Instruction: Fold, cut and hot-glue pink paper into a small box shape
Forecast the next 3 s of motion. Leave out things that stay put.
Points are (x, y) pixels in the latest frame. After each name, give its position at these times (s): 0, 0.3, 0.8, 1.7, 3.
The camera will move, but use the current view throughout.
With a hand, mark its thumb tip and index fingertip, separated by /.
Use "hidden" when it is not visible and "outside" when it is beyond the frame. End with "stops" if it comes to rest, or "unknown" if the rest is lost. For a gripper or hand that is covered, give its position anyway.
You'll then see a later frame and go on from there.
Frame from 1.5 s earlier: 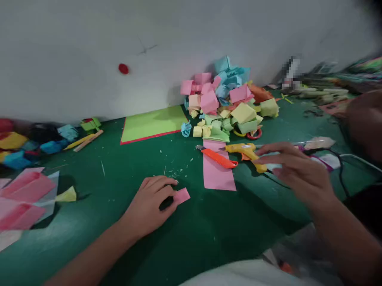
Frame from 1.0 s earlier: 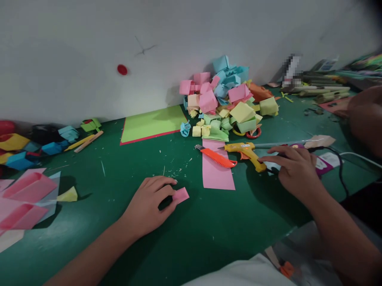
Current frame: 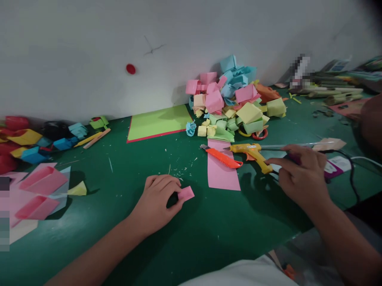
pink zigzag paper chain: (186, 194) (185, 194) (164, 184) (140, 162) (126, 154)
pink rectangular paper sheet: (222, 167) (222, 167) (222, 167) (222, 167) (214, 160)
orange utility knife: (222, 157) (222, 157) (222, 157) (222, 157) (211, 160)
left hand: (179, 196)/(179, 196) (180, 197)/(180, 196) (163, 186)/(167, 181) (134, 161)/(138, 153) (220, 209)/(222, 196)
right hand: (283, 165)/(268, 163) (215, 195)/(198, 189) (174, 198)/(167, 186) (166, 191)/(153, 179) (210, 162)/(203, 152)

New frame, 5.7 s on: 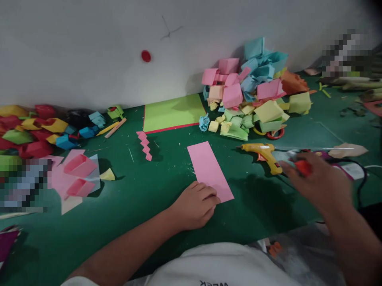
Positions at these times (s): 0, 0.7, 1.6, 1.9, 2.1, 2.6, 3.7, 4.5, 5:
pink rectangular paper sheet: (209, 172) (210, 174) (204, 171) (200, 172) (195, 174) (199, 169) (198, 167) stops
orange utility knife: (303, 167) (289, 162) (239, 155) (239, 152) (239, 152) (244, 155) stops
left hand: (215, 205)/(219, 204) (212, 203)/(218, 198) (215, 210)/(215, 187) (207, 201)/(211, 188) (204, 196)/(209, 189) (198, 191)/(204, 183) (194, 182)/(202, 179) (194, 181)/(200, 177) (194, 182)/(200, 177)
right hand: (281, 162)/(292, 157) (271, 158)/(281, 153) (235, 156)/(233, 143) (237, 152)/(234, 140) (230, 154)/(223, 141) (213, 177)/(208, 177) (210, 170)/(201, 167) (205, 181)/(197, 171) (205, 179)/(198, 170)

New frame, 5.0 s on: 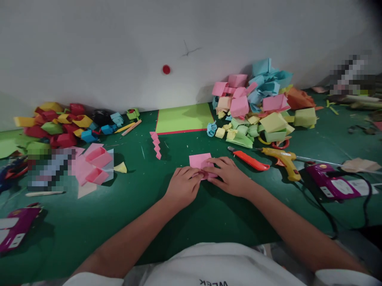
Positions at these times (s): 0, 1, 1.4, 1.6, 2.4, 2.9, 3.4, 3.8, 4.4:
left hand: (199, 179)/(204, 176) (205, 189)/(205, 176) (203, 202)/(203, 178) (202, 208)/(204, 179) (202, 203)/(205, 181) (194, 187)/(197, 184) (197, 179)/(198, 176) (195, 180)/(194, 182) (197, 185)/(193, 179)
right hand: (209, 178)/(203, 170) (210, 178)/(202, 170) (210, 177)/(202, 170) (210, 177)/(201, 169) (219, 188)/(212, 178) (217, 181)/(215, 179) (197, 180)/(197, 182) (201, 178)/(200, 183) (201, 179)/(205, 184)

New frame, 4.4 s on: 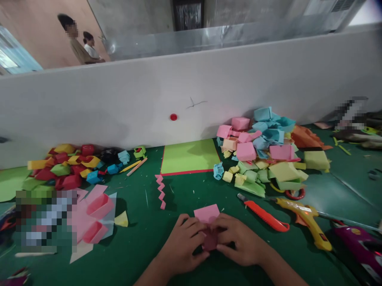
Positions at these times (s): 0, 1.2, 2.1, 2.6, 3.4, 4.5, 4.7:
left hand: (212, 253)/(207, 243) (202, 231)/(206, 230) (198, 229)/(209, 221) (203, 231)/(210, 227) (202, 231)/(210, 224) (218, 259)/(209, 225) (218, 260)/(209, 225)
right hand: (217, 249)/(222, 254) (229, 231)/(221, 235) (223, 218)/(218, 217) (223, 223)/(216, 210) (226, 224)/(218, 223) (226, 230)/(220, 224) (227, 230)/(220, 224)

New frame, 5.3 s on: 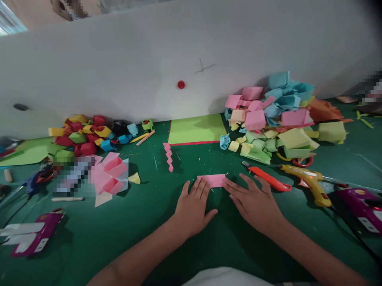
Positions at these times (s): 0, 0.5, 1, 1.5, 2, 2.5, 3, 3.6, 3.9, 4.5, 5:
pink rectangular paper sheet: (212, 181) (213, 180) (214, 177) (214, 176) (214, 176) (212, 176) (214, 176) (211, 183) (211, 185) (212, 188) (211, 189)
left hand: (217, 208)/(210, 184) (214, 199)/(211, 186) (204, 180)/(208, 178) (204, 181)/(210, 178) (219, 196)/(213, 177) (218, 198)/(213, 178) (208, 188)/(210, 177) (206, 182)/(208, 184) (209, 186)/(208, 191) (209, 194)/(210, 195) (208, 191)/(209, 193)
right hand: (235, 195)/(224, 186) (222, 190)/(217, 183) (226, 180)/(215, 178) (224, 175)/(217, 176) (224, 175)/(217, 175) (219, 191)/(214, 176) (221, 182)/(216, 176) (218, 180)/(214, 182) (214, 185)/(214, 188) stops

